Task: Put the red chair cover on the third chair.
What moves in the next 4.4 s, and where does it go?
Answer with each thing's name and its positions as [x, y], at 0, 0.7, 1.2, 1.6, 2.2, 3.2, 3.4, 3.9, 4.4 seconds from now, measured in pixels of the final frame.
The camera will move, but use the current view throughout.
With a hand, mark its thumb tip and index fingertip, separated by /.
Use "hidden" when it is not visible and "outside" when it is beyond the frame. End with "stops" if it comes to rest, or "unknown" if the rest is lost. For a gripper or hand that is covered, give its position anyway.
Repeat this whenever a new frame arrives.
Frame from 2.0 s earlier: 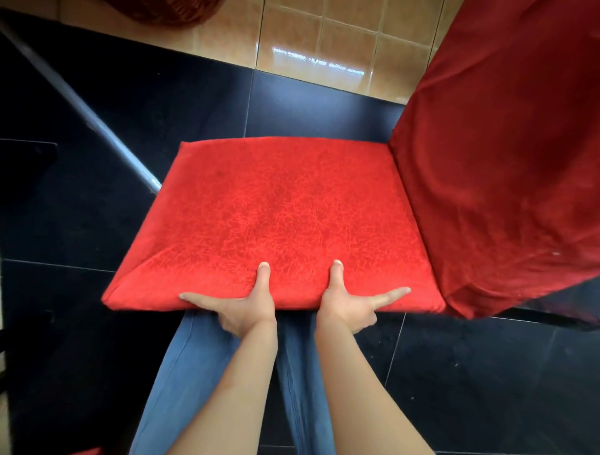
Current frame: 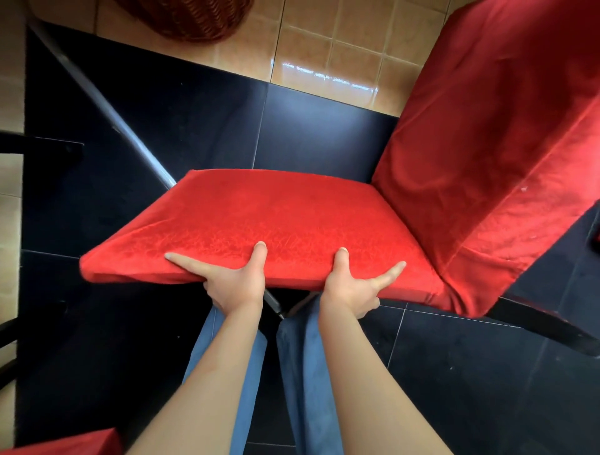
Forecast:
chair with red cover: [398, 230] [413, 201] [416, 194] [418, 192] [395, 207] [307, 221] [285, 220] [260, 226] [243, 218]
left hand: [260, 240]/[168, 258] [268, 195]/[172, 210] [265, 178]/[171, 188] [267, 178]/[171, 189] [204, 208]/[122, 196] [99, 193]/[72, 176] [109, 185]/[82, 165] [105, 190]/[108, 185] [104, 193]/[109, 182]
right hand: [343, 244]/[402, 263] [357, 199]/[413, 212] [359, 181]/[419, 197] [359, 184]/[419, 198] [337, 195]/[405, 190] [153, 189]/[181, 158] [144, 200]/[175, 168] [153, 201]/[192, 177] [152, 199]/[197, 194]

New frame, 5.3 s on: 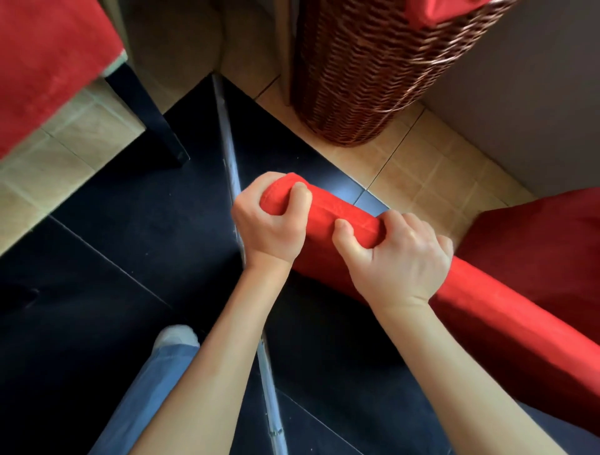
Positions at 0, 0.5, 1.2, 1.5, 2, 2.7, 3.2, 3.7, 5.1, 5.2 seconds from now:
chair with red cover: [506, 314] outside hidden hidden hidden hidden hidden hidden hidden hidden
left hand: [295, 182]/[302, 186] [443, 169]/[429, 180] unknown
right hand: [344, 216]/[374, 242] [518, 236]/[507, 267] unknown

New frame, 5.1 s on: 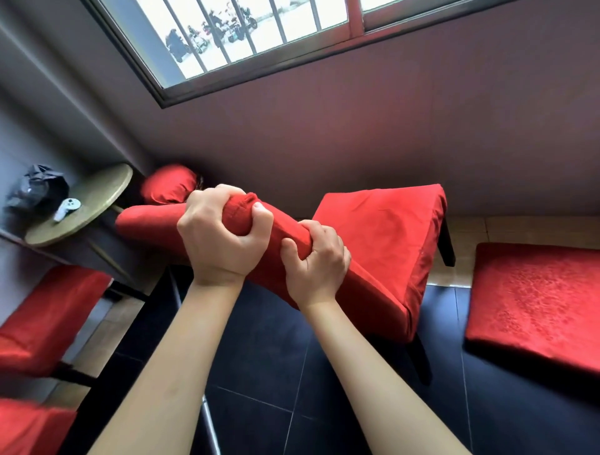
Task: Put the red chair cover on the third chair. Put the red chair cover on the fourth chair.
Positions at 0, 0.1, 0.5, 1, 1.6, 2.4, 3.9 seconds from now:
chair with red cover: [356, 277] [358, 279] [362, 281] [373, 277] [384, 280] [389, 282] [493, 264]
left hand: [257, 199]/[248, 198] [268, 200]/[258, 199] [295, 207]/[281, 204] [356, 226]/[335, 221] [425, 252]/[393, 245] [490, 281]/[444, 269] outside
right hand: [284, 232]/[292, 224] [293, 235]/[299, 226] [315, 238]/[316, 232] [369, 258]/[356, 244] [439, 280]/[400, 259] [514, 312]/[435, 275] outside

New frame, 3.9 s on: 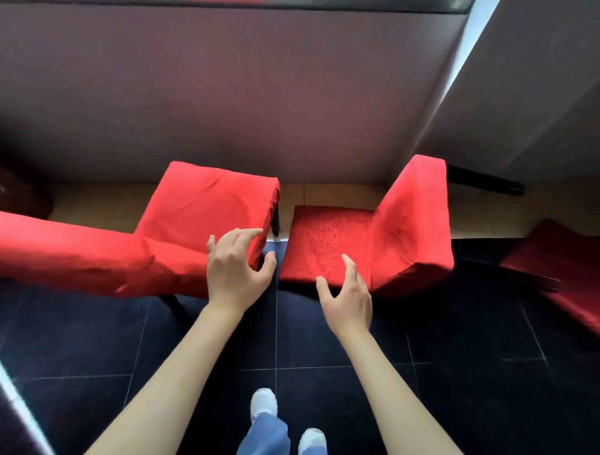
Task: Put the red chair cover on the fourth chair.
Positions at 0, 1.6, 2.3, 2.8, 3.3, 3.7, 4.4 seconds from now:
chair with red cover: [375, 244] [375, 244] [365, 253] [365, 254] [366, 255] [367, 255] [373, 249]
left hand: [269, 254]/[261, 235] [315, 265]/[300, 263] [314, 266]/[293, 282] unknown
right hand: [320, 276]/[344, 252] [341, 271]/[355, 268] [346, 270]/[367, 284] unknown

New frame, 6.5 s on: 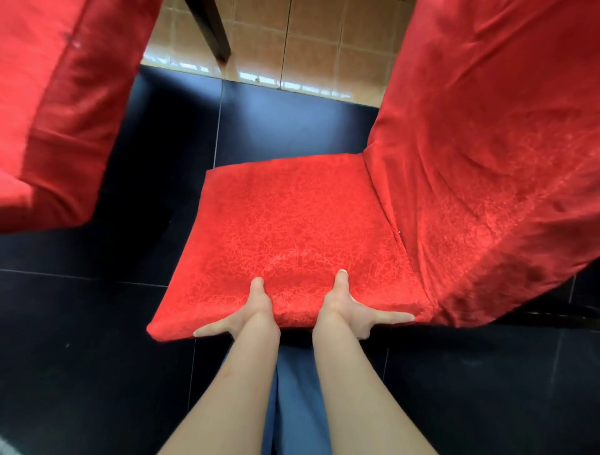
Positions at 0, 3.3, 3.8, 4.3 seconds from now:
chair with red cover: [394, 230] hidden [398, 187] [389, 185]

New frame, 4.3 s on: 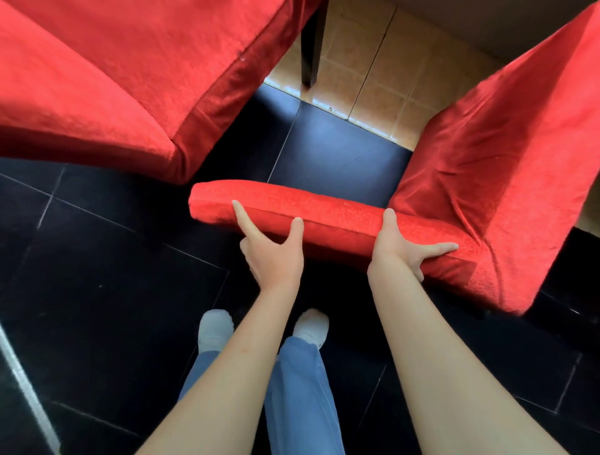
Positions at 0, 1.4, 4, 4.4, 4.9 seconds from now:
chair with red cover: [441, 220] [364, 216] [464, 240] outside hidden
left hand: [300, 216]/[233, 199] [223, 193]/[222, 179] [235, 190]/[238, 203] [247, 149]/[246, 157] unknown
right hand: [390, 209]/[454, 248] [256, 201]/[292, 197] [296, 246]/[342, 214] [321, 253]/[393, 196] outside

